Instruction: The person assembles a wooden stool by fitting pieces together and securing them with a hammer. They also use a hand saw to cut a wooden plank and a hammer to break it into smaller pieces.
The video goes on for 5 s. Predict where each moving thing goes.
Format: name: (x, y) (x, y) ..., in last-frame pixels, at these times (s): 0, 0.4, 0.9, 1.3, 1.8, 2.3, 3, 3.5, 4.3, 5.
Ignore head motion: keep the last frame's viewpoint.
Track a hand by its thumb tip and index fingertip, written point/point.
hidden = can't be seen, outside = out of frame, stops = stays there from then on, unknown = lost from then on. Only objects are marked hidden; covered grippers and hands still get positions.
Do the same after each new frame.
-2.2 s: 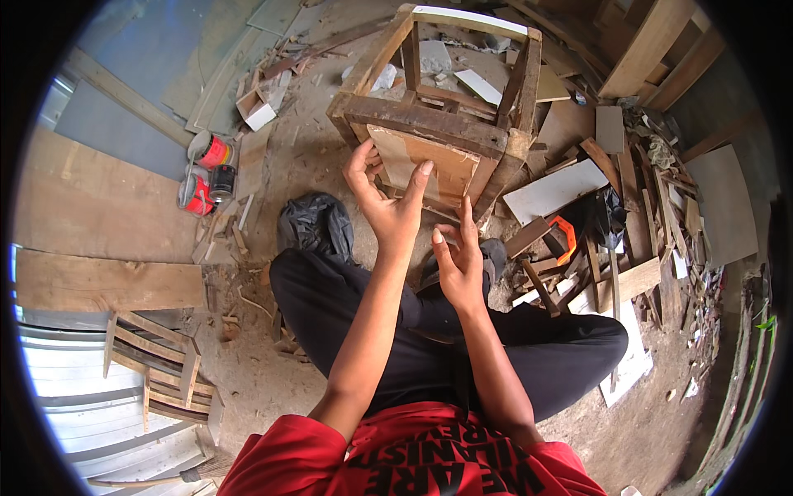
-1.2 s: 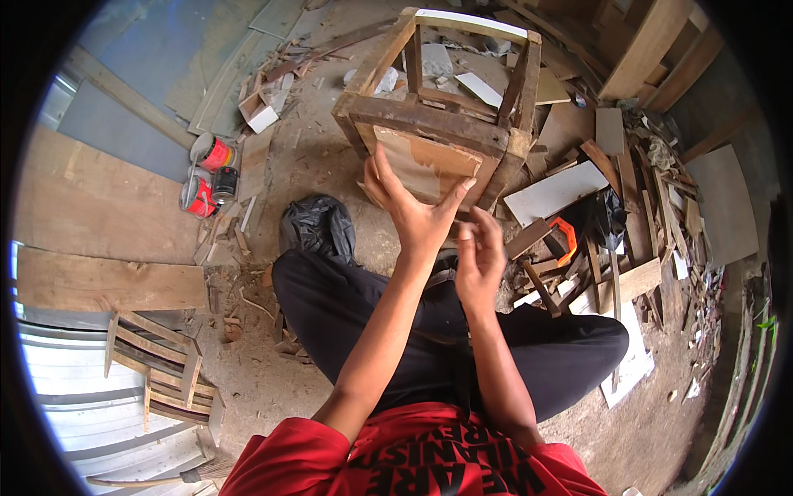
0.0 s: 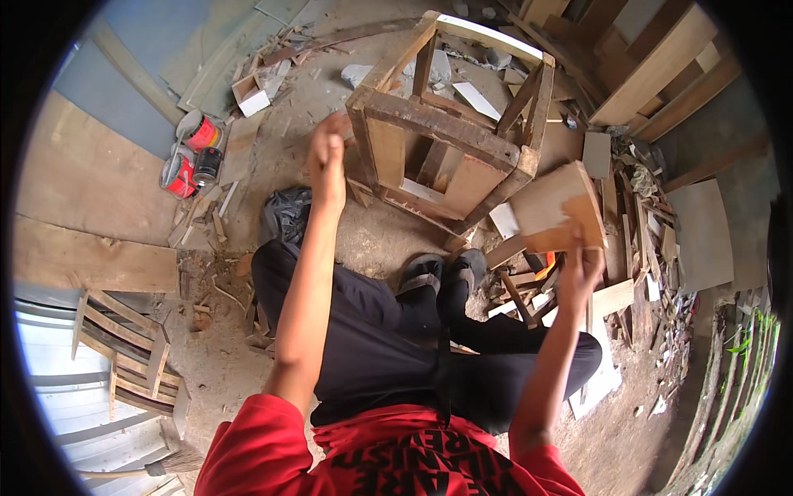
wooden stool frame: (452, 126) (448, 113) (450, 110) (450, 114) (453, 113) (455, 107) (449, 111) (452, 112) (452, 112) (440, 118)
small worn plywood panel: (558, 208) (552, 175) (553, 177) (538, 152) (537, 141) (452, 135) (439, 160) (438, 164) (437, 162) (430, 161)
left hand: (334, 142)/(344, 131) (371, 131)/(382, 124) (370, 135)/(374, 138) (356, 139)/(367, 132) (360, 136)/(379, 132) (368, 136)/(372, 143) (365, 137)/(375, 126) (368, 135)/(380, 121) (370, 138)/(380, 124) (383, 135)/(378, 131)
right hand: (582, 229)/(577, 219) (557, 165)/(553, 156) (561, 168)/(555, 160) (568, 147)/(564, 142) (572, 165)/(560, 148) (488, 154)/(486, 141) (483, 154)/(469, 141) (488, 172)/(472, 172) (510, 144)/(497, 140) (439, 136)/(451, 115)

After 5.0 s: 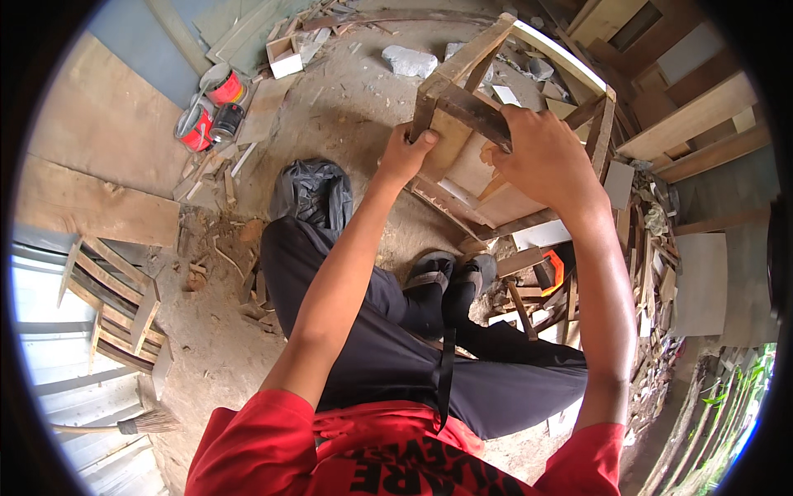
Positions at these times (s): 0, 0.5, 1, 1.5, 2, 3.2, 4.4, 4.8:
wooden stool frame: (508, 134) (495, 136) (502, 129) (506, 128) (509, 130) (483, 174) (490, 156) (471, 161)
small worn plywood panel: (483, 174) (481, 172) (480, 169) (486, 170) (487, 176) (446, 248) (462, 209) (461, 197)
left hand: (435, 133)/(425, 125) (437, 145)/(440, 134) (449, 139)/(448, 125) (446, 137)/(445, 127) (441, 137)/(440, 122) (392, 211)/(428, 202) (441, 194)/(435, 173) (430, 203)/(419, 183)
right hand: (499, 150)/(514, 132) (503, 150)/(520, 134) (492, 157)/(512, 138) (528, 181)/(537, 163) (520, 191)/(531, 158) (481, 298)/(484, 286) (468, 241)/(471, 230) (450, 254)/(456, 230)

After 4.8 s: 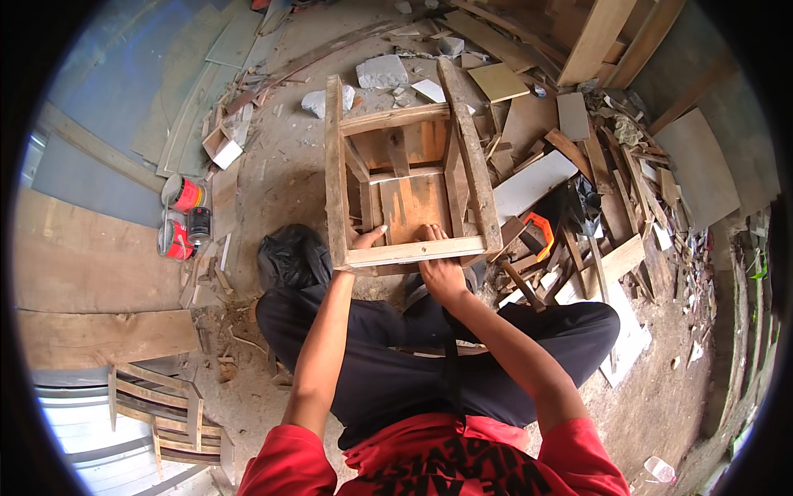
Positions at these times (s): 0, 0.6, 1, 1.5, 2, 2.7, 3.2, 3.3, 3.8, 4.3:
wooden stool frame: (406, 171) (411, 174) (411, 176) (412, 176) (408, 176) (411, 184) (410, 195) (409, 196) (412, 213) (414, 218)
left hand: (386, 226)/(371, 213) (364, 225)/(358, 225) (368, 238)/(382, 239) (373, 226)/(371, 220) (344, 282)/(351, 288) (415, 269)/(395, 243) (418, 271)/(399, 245) (418, 270)/(400, 244) (402, 266)/(389, 244) (407, 280)/(388, 244)
right hand: (426, 264)/(421, 240) (429, 258)/(423, 232) (425, 269)/(430, 232) (422, 239)/(436, 214) (425, 263)/(432, 238) (439, 296)/(439, 275) (422, 301)/(427, 265) (420, 302)/(434, 259) (436, 292)/(444, 254) (430, 293)/(439, 257)

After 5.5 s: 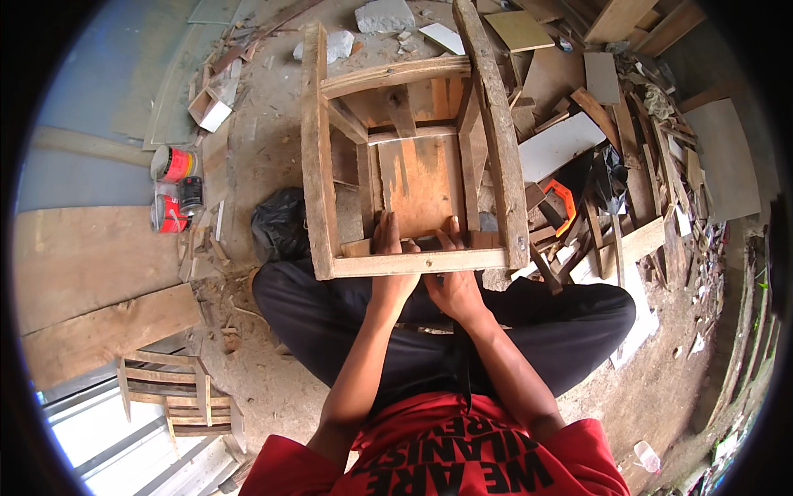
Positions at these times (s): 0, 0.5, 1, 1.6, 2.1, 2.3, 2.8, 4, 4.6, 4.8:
wooden stool frame: (415, 151) (405, 155) (399, 149) (401, 149) (392, 147) (397, 140) stops
small worn plywood panel: (419, 186) (419, 179) (421, 178) (419, 174) (429, 192) (425, 189) (419, 276) (633, 239) (629, 232) (604, 215)
left hand: (407, 243)/(392, 214) (403, 237)/(393, 211) (398, 242)/(390, 217) (387, 220)/(384, 204) (377, 233)/(384, 225) (373, 233)/(391, 228) (384, 268)/(381, 248) (536, 278)/(547, 263) (557, 273)/(565, 261) (552, 275)/(561, 266)
right hand: (430, 269)/(439, 234) (431, 270)/(451, 228) (430, 271)/(445, 232) (429, 268)/(441, 240) (424, 262)/(436, 242) (420, 242)/(428, 219) (453, 313)/(455, 298) (604, 280)/(592, 259) (611, 239)/(600, 235) (599, 224)/(591, 226)

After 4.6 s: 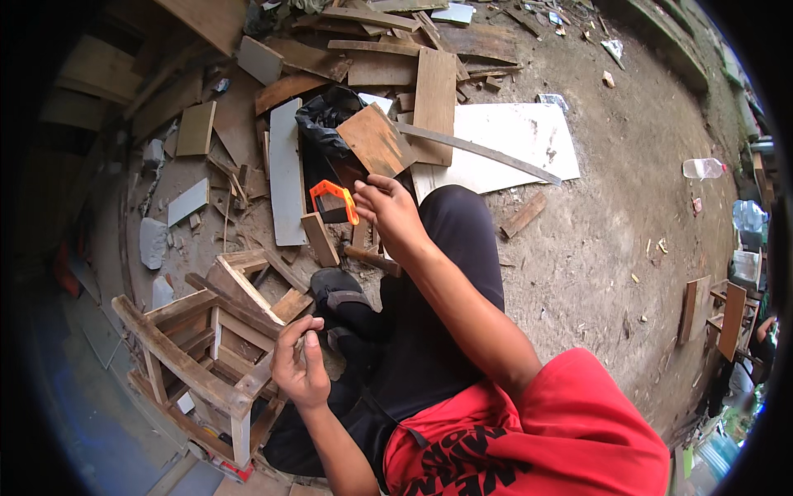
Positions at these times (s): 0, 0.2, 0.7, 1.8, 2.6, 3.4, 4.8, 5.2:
small worn plywood panel: (375, 140) (373, 140) (381, 113) (368, 116) (368, 116) (448, 92) stops
small black plastic bag: (327, 122) (327, 122) (327, 122) (327, 126) (330, 127) (342, 121) (337, 127) (284, 89)
left hand: (310, 336)/(306, 317) (311, 341)/(309, 324) (305, 370)/(302, 356) (339, 328)/(338, 314) (341, 323)/(341, 309) (317, 343)/(314, 329) (338, 368)/(334, 357) (326, 396)/(324, 386)
right hand: (361, 184)/(368, 180) (373, 157)/(380, 159) (384, 141)/(386, 140) (342, 164)/(342, 158) (383, 122)/(399, 115) (338, 158)/(364, 121) (355, 143)/(365, 137) (298, 106)/(293, 100)

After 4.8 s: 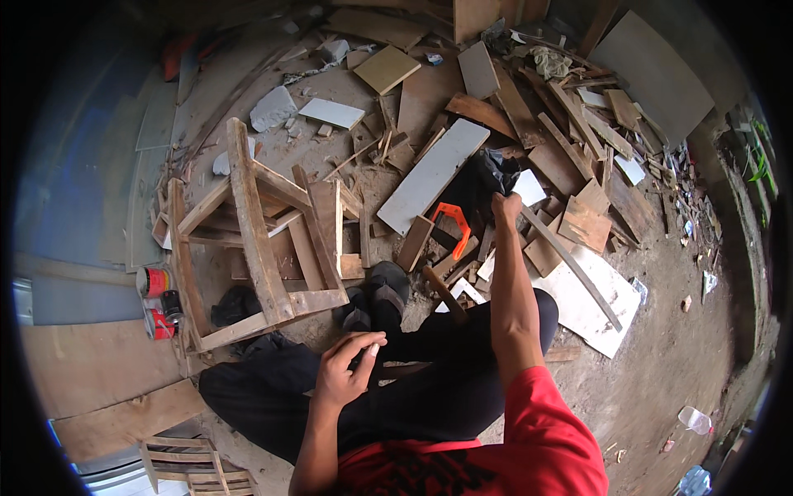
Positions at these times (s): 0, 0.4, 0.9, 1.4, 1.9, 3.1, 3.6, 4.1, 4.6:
wooden stool frame: (258, 242) (258, 242) (258, 242) (258, 242) (258, 242) (258, 242) (249, 235) (259, 219) (255, 209)
small black plastic bag: (494, 172) (512, 124) (246, 426) (213, 340) (227, 328) hidden hidden hidden hidden
hand saw with orange handle: (455, 217) (455, 217) (455, 217) (455, 217) (455, 217) (472, 190) (518, 200) (506, 289) (506, 289)
hammer with wooden handle: (444, 294) (444, 294) (444, 294) (444, 294) (444, 294) (444, 294) (444, 294) (444, 284) (478, 232)
left hand: (374, 346)/(380, 336) (349, 358)/(355, 350) (251, 433)/(228, 378) (194, 349)/(191, 347) (228, 334)/(223, 326) (352, 332)/(350, 315) (292, 285)/(255, 251) (320, 283)/(282, 238) (288, 242)/(271, 212)
right hand: (496, 195)/(505, 198) (510, 145)/(509, 136) (299, 426)/(286, 398) (255, 381)/(250, 366) (361, 326)/(377, 307) (457, 218)/(463, 212) (495, 218)/(498, 211) (431, 288)/(445, 278) (478, 241)/(491, 241)

